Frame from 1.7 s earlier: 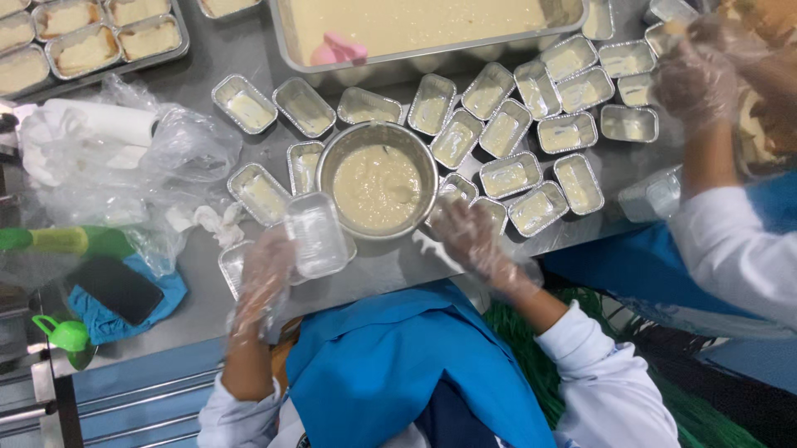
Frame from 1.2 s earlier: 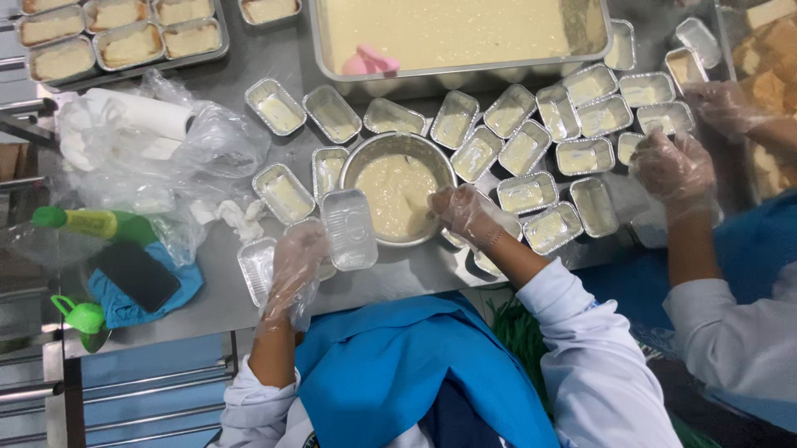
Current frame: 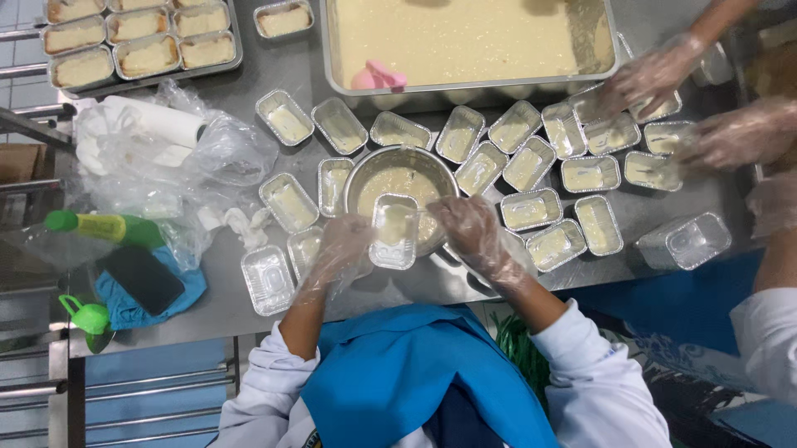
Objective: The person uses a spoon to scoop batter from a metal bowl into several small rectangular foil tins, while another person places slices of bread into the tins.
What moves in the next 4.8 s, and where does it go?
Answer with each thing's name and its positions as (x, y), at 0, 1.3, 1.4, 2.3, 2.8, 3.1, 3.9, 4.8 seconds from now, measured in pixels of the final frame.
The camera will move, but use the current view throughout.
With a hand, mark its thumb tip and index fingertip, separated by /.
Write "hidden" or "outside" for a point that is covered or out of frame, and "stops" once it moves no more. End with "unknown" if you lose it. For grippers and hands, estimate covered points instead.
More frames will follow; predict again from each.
clear plastic spoon: (413, 217) (417, 231) (418, 223) (415, 234) (461, 222) (527, 243) (590, 270) (429, 217)
rectangular foil tin: (394, 231) (403, 239) (400, 237) (400, 226) (423, 242) (476, 251) (561, 187) (572, 180)
left hand: (372, 231)/(370, 225) (378, 234)/(379, 229) (377, 232)/(378, 227) (374, 226)/(375, 223) (393, 235)/(393, 233) (447, 237)/(439, 241) (545, 191)/(542, 193) (234, 298)/(228, 296)
right hand: (438, 206)/(434, 206) (447, 207)/(432, 213) (441, 213)/(425, 211) (437, 230)/(434, 227) (474, 225)/(467, 222) (551, 255)/(541, 246) (605, 292)/(603, 283) (438, 209)/(436, 203)

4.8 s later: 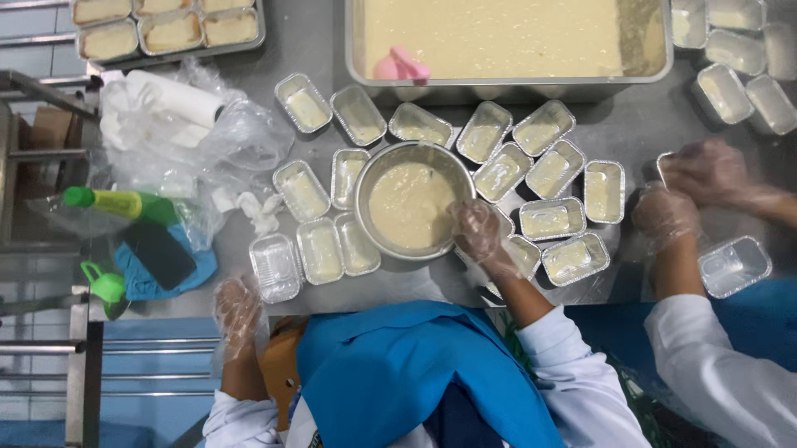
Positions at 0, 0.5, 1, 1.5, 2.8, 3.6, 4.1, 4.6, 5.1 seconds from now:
clear plastic spoon: (445, 218) (432, 225) (414, 218) (411, 249) hidden hidden hidden (438, 209) (424, 214)
rectangular foil tin: hidden (283, 269) (355, 234) (399, 241) (426, 291) (504, 241) (553, 200) (551, 194) (551, 194)
rectangular foil tin: (521, 259) (521, 259) (521, 259) (521, 259) (517, 264) (572, 218) (615, 163) stops
left hand: (250, 284)/(244, 282) (260, 280)/(259, 282) (329, 231)/(326, 243) (376, 235)/(371, 240) (404, 290)/(397, 291) (502, 242)/(501, 231) (489, 281)/(494, 277) (259, 284)/(242, 281) (265, 281)/(257, 282)
right hand: (454, 211)/(452, 204) (456, 222)/(451, 219) (456, 216)/(446, 210) (444, 244)/(425, 248) (520, 256)/(524, 249) (587, 236)/(602, 234) (573, 216)/(583, 210) (456, 205)/(461, 205) (439, 200)/(434, 196)

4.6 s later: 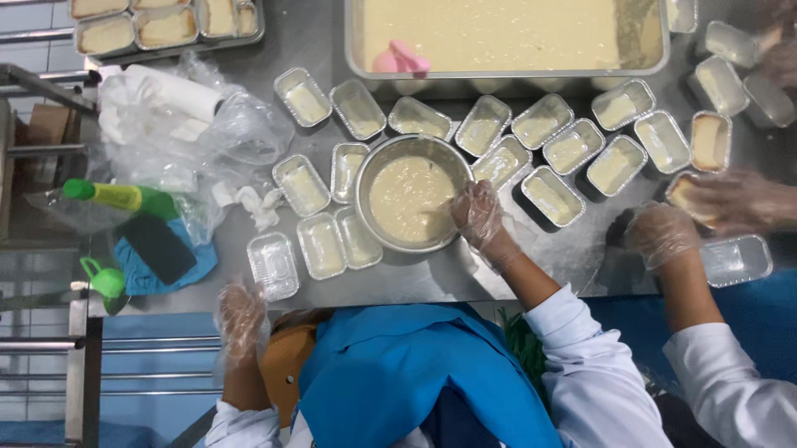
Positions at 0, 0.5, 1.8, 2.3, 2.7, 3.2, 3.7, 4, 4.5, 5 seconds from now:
clear plastic spoon: (438, 209) (423, 214) (422, 237) (467, 222) (489, 220) (510, 218) (434, 218) (433, 223) (417, 220) (445, 226)
stack of empty foil tins: (273, 266) (274, 261) (262, 270) (262, 270) (262, 270) (259, 258) (264, 267) (271, 263) (215, 284) (215, 284)
rectangular foil tin: hidden (268, 260) (403, 237) (443, 245) (489, 276) (480, 233) stops
rectangular foil tin: hidden hidden hidden hidden hidden hidden (263, 264) (269, 261) (373, 230) (419, 239)
left hand: (258, 283)/(240, 280) (264, 280)/(255, 281) (382, 239)/(377, 239) (404, 243)/(406, 238) (463, 265)/(465, 265) (288, 260)/(289, 253) (253, 281)/(246, 282) (257, 275)/(249, 278) (352, 229)/(351, 224) (396, 233)/(394, 228)
right hand: (456, 205)/(461, 205) (439, 200)/(433, 196) (445, 234)/(437, 237) (489, 226)/(478, 230) (528, 267)/(521, 256) (525, 220)/(523, 217) (454, 216)/(448, 206) (454, 212)/(454, 214) (447, 212)/(444, 210) (454, 232)/(462, 222)

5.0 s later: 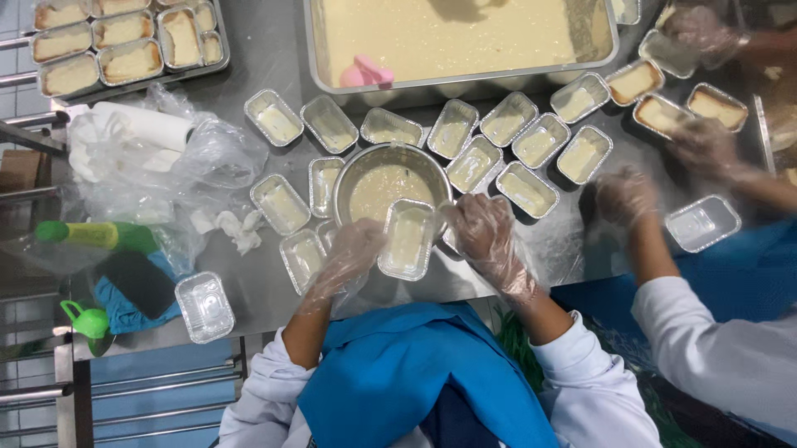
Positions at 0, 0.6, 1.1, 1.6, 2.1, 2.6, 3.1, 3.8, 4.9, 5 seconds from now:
clear plastic spoon: (430, 223) (496, 258) (541, 240) (416, 168) (389, 196) (407, 202) (415, 198) (415, 197) (419, 220) (409, 246)
stack of empty foil tins: (204, 306) (204, 306) (204, 306) (203, 298) (249, 290) (263, 282) stops
rectangular foil tin: (406, 239) (473, 265) (510, 236) stops
rectangular foil tin: hidden hidden hidden hidden (249, 287) (263, 280) (262, 283) (256, 278) (400, 237) (398, 233)
left hand: (383, 236)/(381, 231) (452, 250)/(455, 251) (444, 251)/(451, 243) (206, 301)/(196, 304) (235, 297)/(222, 306) (246, 287)/(240, 291) (247, 291)/(238, 297) (246, 287)/(237, 294) (375, 232)/(371, 235) (374, 226)/(372, 231)
right hand: (438, 228)/(445, 217) (509, 254)/(500, 254) (557, 234)/(560, 234) (425, 165)/(427, 150) (407, 184)/(401, 187) (435, 191)/(432, 194) (444, 189)/(440, 189) (447, 189)/(443, 188) (436, 225)/(436, 211) (439, 231)/(429, 224)

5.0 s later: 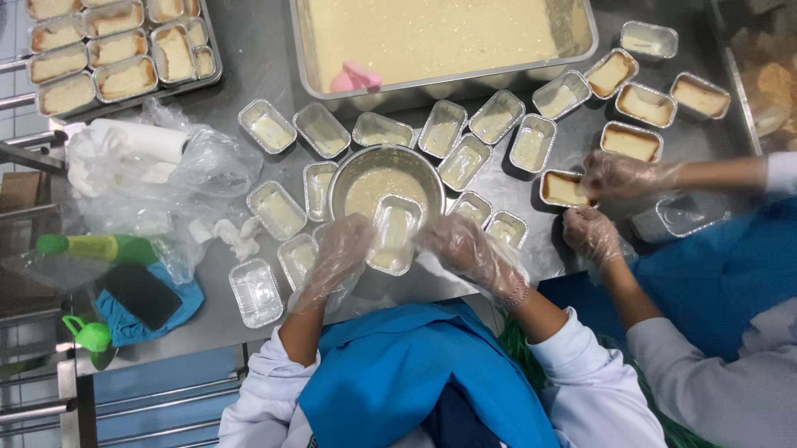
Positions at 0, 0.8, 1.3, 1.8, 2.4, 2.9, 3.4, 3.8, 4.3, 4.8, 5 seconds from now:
clear plastic spoon: (405, 246) (535, 231) (474, 210) (422, 192) (385, 201) (400, 202) (398, 211) (398, 237) (415, 213) (488, 204) (468, 202)
rectangular foil tin: (394, 234) (508, 241) (546, 212) stops
rectangular foil tin: hidden hidden hidden hidden (261, 292) (259, 285) (331, 226) (383, 227) (392, 230) (470, 221) (511, 194)
left hand: (370, 228)/(367, 233) (492, 227)/(487, 233) (491, 242)/(496, 235) (239, 295)/(219, 300) (245, 300)/(238, 307) (240, 292)/(234, 297) (312, 228)/(308, 224) (360, 226)/(359, 226) (369, 222)/(368, 222) (450, 204)/(450, 206) (494, 185)/(494, 189)
right hand: (434, 231)/(423, 223) (552, 247)/(543, 240) (564, 230)/(563, 224) (450, 189)/(448, 184) (392, 188)/(392, 182) (423, 191)/(421, 197) (423, 202)/(418, 200) (428, 212)/(417, 214) (441, 204)/(431, 207) (514, 208)/(506, 204) (549, 195)/(547, 192)

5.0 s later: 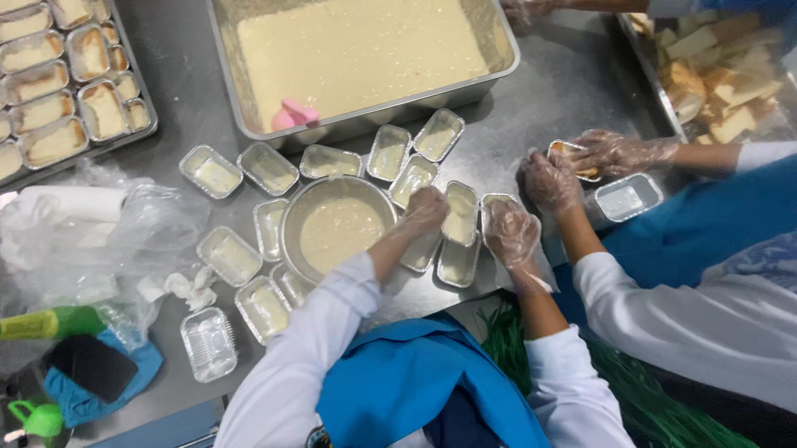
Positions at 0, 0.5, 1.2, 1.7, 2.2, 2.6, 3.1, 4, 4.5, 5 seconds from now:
clear plastic spoon: (410, 231) (372, 228) (333, 224) (337, 235) (325, 265) (348, 250) (356, 264) (352, 224) (350, 208) (338, 238)
rectangular foil tin: (458, 213) (453, 197) stops
rectangular foil tin: hidden hidden (220, 335) (200, 332) (316, 270) (330, 278) (338, 272) (422, 186) (417, 191) (417, 191)
left hand: (441, 206)/(443, 208) (348, 243)/(349, 229) (208, 353)/(205, 355) (188, 354)/(187, 353) (294, 272)/(295, 280) (305, 276)/(303, 277) (314, 267)/(314, 269) (404, 211)/(410, 206) (199, 361)/(178, 360) (205, 355)/(196, 356)
right hand: (492, 212)/(490, 210) (499, 198)/(500, 195) (347, 225)/(339, 206) (360, 222)/(359, 227) (350, 262)/(339, 258) (377, 244)/(367, 241) (385, 243)/(374, 245) (456, 184)/(454, 181) (372, 211)/(368, 199) (359, 226)/(361, 231)

